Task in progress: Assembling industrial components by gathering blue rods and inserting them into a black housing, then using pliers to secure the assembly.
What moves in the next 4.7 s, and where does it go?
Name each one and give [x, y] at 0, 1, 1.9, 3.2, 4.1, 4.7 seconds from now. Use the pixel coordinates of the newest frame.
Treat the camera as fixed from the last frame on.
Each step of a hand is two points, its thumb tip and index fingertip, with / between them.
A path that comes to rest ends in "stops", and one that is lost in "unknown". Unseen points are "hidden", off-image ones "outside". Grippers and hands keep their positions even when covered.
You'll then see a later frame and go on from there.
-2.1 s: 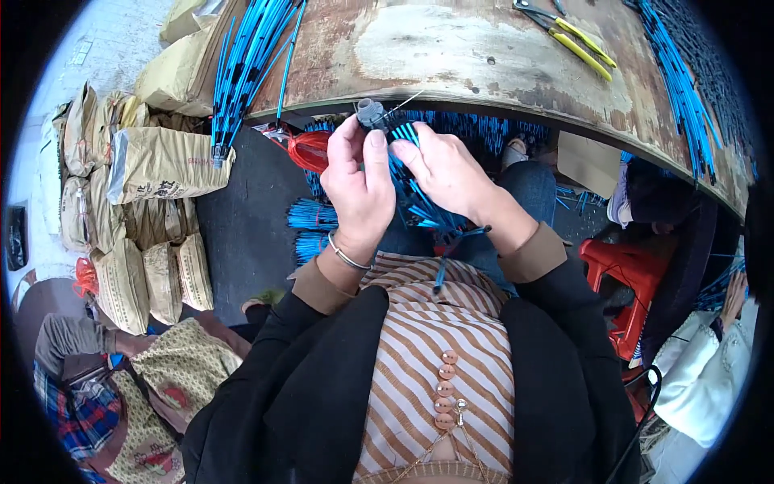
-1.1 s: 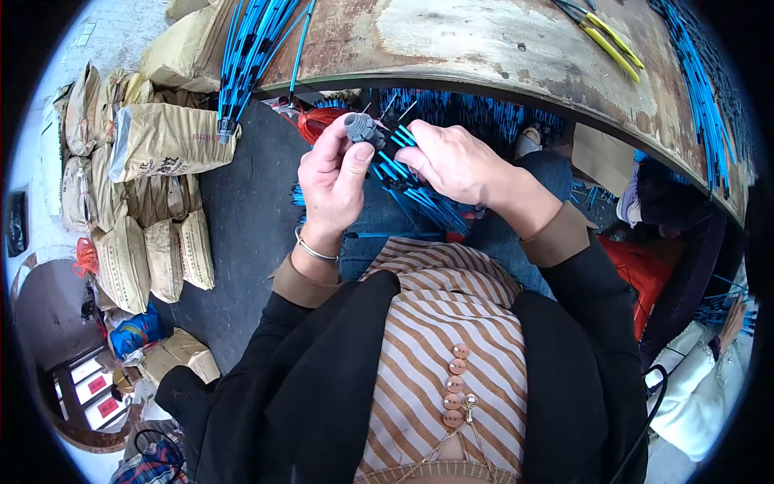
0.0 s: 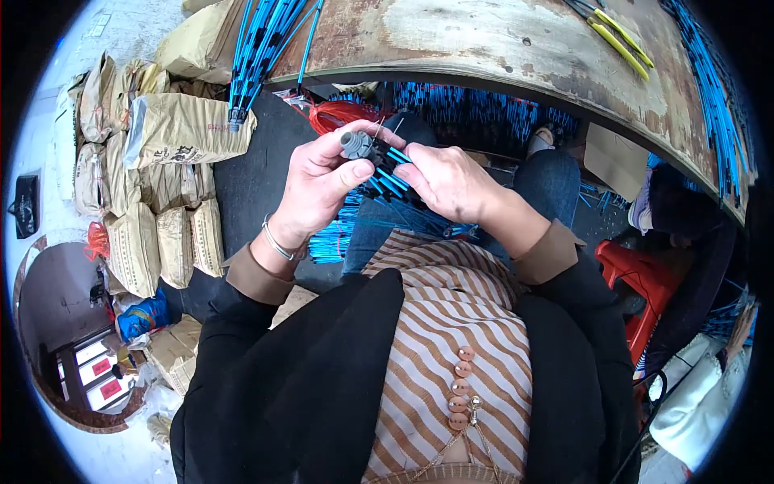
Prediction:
bundle of blue rods with gray end cap: [389, 177] [404, 175] [396, 184] [446, 197] [424, 213] [420, 217]
yellow-handled pliers: [607, 27] [607, 27] [607, 27] [591, 18] [521, 135] [519, 170]
left hand: [370, 163]/[381, 130] [396, 162]/[386, 129] [391, 148]/[386, 125] [453, 161]/[456, 127] [465, 206]/[449, 143] [460, 201]/[449, 138]
right hand: [398, 170]/[416, 169] [409, 178]/[417, 169] [405, 175]/[408, 172] [595, 44]/[596, 20] [541, 133]/[519, 92] [551, 196]/[522, 158]

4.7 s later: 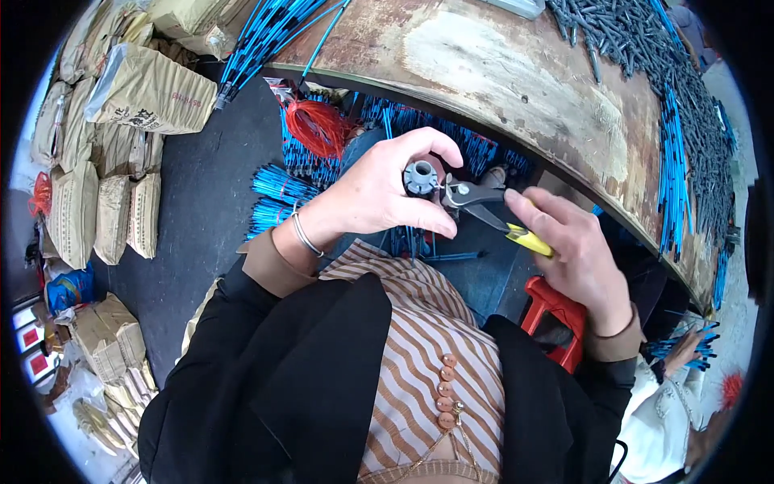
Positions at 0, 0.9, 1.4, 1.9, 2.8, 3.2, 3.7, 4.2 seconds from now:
bundle of blue rods with gray end cap: [411, 238] [410, 235] [418, 240] [418, 242] [427, 241] [427, 243] [425, 234] [423, 233]
yellow-handled pliers: [498, 211] [489, 221] [495, 224] [487, 227] [505, 229] [524, 201] [519, 214] [517, 201]
left hand: [452, 231]/[453, 172] [444, 250]/[464, 199] [462, 239]/[469, 200] [459, 232]/[464, 201] [469, 228]/[470, 201] [466, 229]/[481, 177] [453, 221]/[460, 169] [454, 218]/[458, 181]
right hand: [520, 237]/[506, 201] [520, 262]/[508, 211] [530, 292]/[499, 235] [516, 270]/[498, 223] [537, 274]/[520, 255] [524, 266]/[513, 242] [530, 217]/[531, 191] [535, 203]/[510, 189]

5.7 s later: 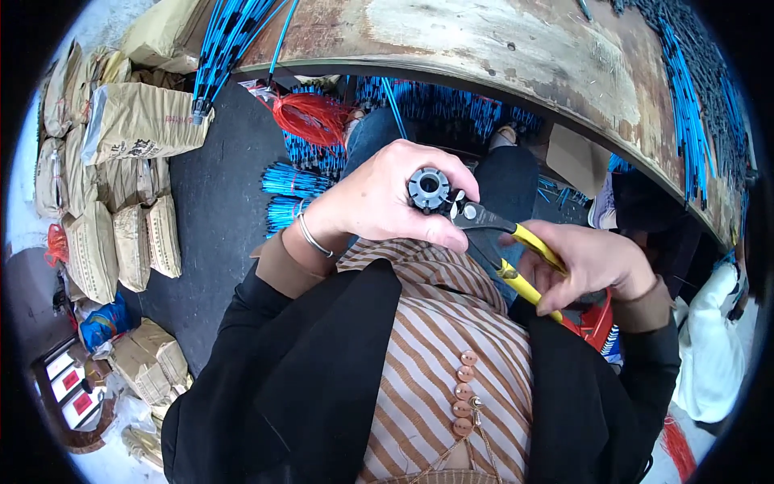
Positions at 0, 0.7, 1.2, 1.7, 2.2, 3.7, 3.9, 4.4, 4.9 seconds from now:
bundle of blue rods with gray end cap: [428, 200] [428, 190] [421, 192] [415, 194] [417, 198] [376, 200] [423, 205] [460, 242] [453, 261]
yellow-handled pliers: [503, 244] [507, 217] [506, 213] [511, 228] [519, 144] [582, 92] stops
left hand: [456, 249]/[472, 204] [461, 231]/[469, 186] unknown
right hand: [541, 313]/[506, 263] [540, 278]/[511, 200] [541, 248]/[523, 213] [540, 260]/[533, 240] [533, 197]/[540, 165] [611, 248]/[663, 197] [496, 286]/[573, 207] [459, 285]/[492, 255] [471, 281]/[472, 245]

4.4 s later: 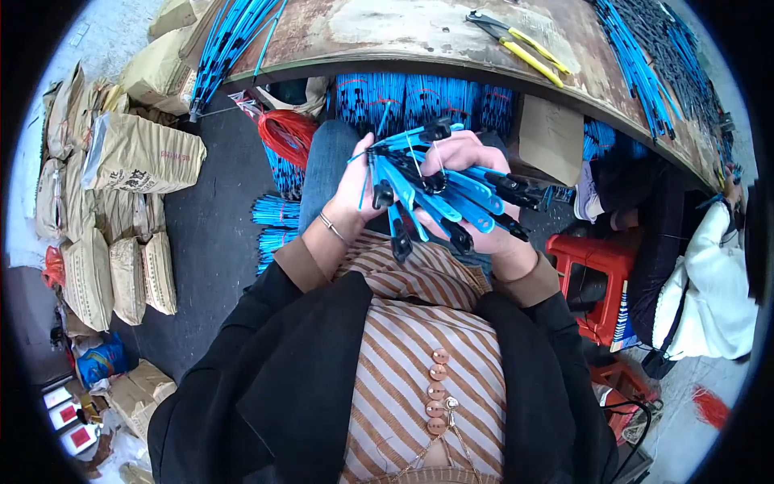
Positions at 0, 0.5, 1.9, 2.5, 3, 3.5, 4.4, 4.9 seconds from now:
bundle of blue rods with gray end cap: [423, 188] [422, 211] [438, 178] [436, 178] [434, 179] [426, 169] [384, 177] [379, 183]
left hand: [365, 137]/[400, 143] [403, 186]/[417, 171] [414, 162]/[403, 167] [416, 165]/[408, 172] [415, 167]/[407, 174] [405, 158]/[413, 146] [377, 185]/[384, 168] [372, 174]/[376, 160]
right hand: [420, 207]/[439, 157] [440, 222]/[431, 179] [442, 159]/[448, 117] [440, 150]/[455, 115] [440, 151]/[454, 117] [443, 135]/[454, 114] [460, 186]/[476, 97] [399, 213]/[403, 148]

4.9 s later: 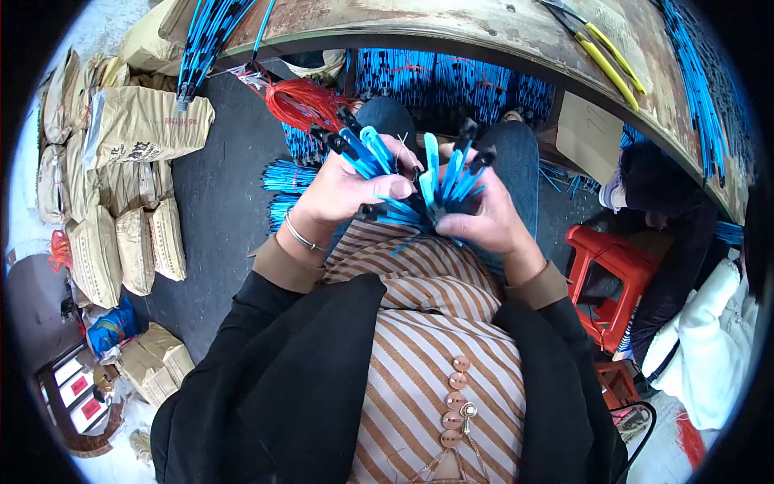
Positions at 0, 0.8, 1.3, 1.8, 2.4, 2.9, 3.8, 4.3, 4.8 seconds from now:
bundle of blue rods with gray end cap: [414, 194] [425, 185] [425, 181] [423, 162] [450, 151] [437, 143] [400, 185] [393, 187] [397, 176]
gray slotted plastic tube housing: hidden hidden hidden hidden outside hidden [405, 144] [398, 153] [409, 147]
left hand: [407, 188]/[413, 168] [420, 213]/[433, 197] [421, 180]/[423, 178] [429, 174]/[438, 147] outside unknown
right hand: [435, 234]/[442, 143] [423, 213]/[432, 205] [432, 200]/[439, 199] [435, 187]/[452, 181] [452, 168]/[444, 145] [444, 155]/[436, 138] [422, 207]/[409, 176] [411, 203]/[412, 175] [406, 186]/[419, 169]

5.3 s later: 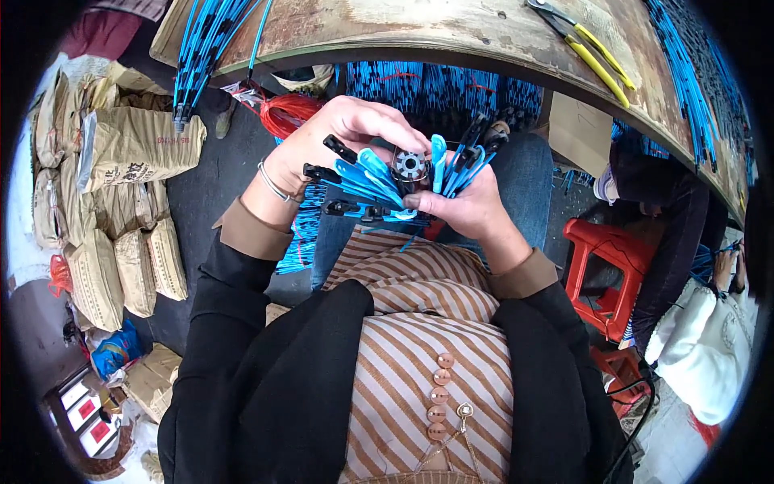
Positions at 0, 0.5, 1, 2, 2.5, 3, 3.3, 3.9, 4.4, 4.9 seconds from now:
bundle of blue rods with gray end cap: [399, 194] [409, 182] [409, 185] [436, 216] [453, 224] [446, 238] [443, 226] [428, 207] [427, 201] [427, 199]
gray slotted plastic tube housing: [410, 166] [424, 152] [418, 162] [474, 205] [455, 198] [451, 222] [448, 207] [437, 191] stops
left hand: [397, 169]/[422, 153] [381, 185]/[406, 158] [394, 213]/[421, 151] [449, 219]/[454, 193] [448, 216]/[457, 188] [440, 235]/[462, 208] [434, 206]/[464, 156] [412, 225]/[412, 166] [446, 218]/[412, 188] [446, 216]/[427, 182]
right hand: [411, 205]/[416, 177] [416, 191]/[426, 171] [412, 195]/[428, 169] [466, 219]/[466, 209] [461, 224]/[467, 209] [460, 244]/[454, 207] [455, 237]/[439, 194] [432, 220]/[437, 167] [439, 209]/[454, 154] [444, 217]/[442, 183]

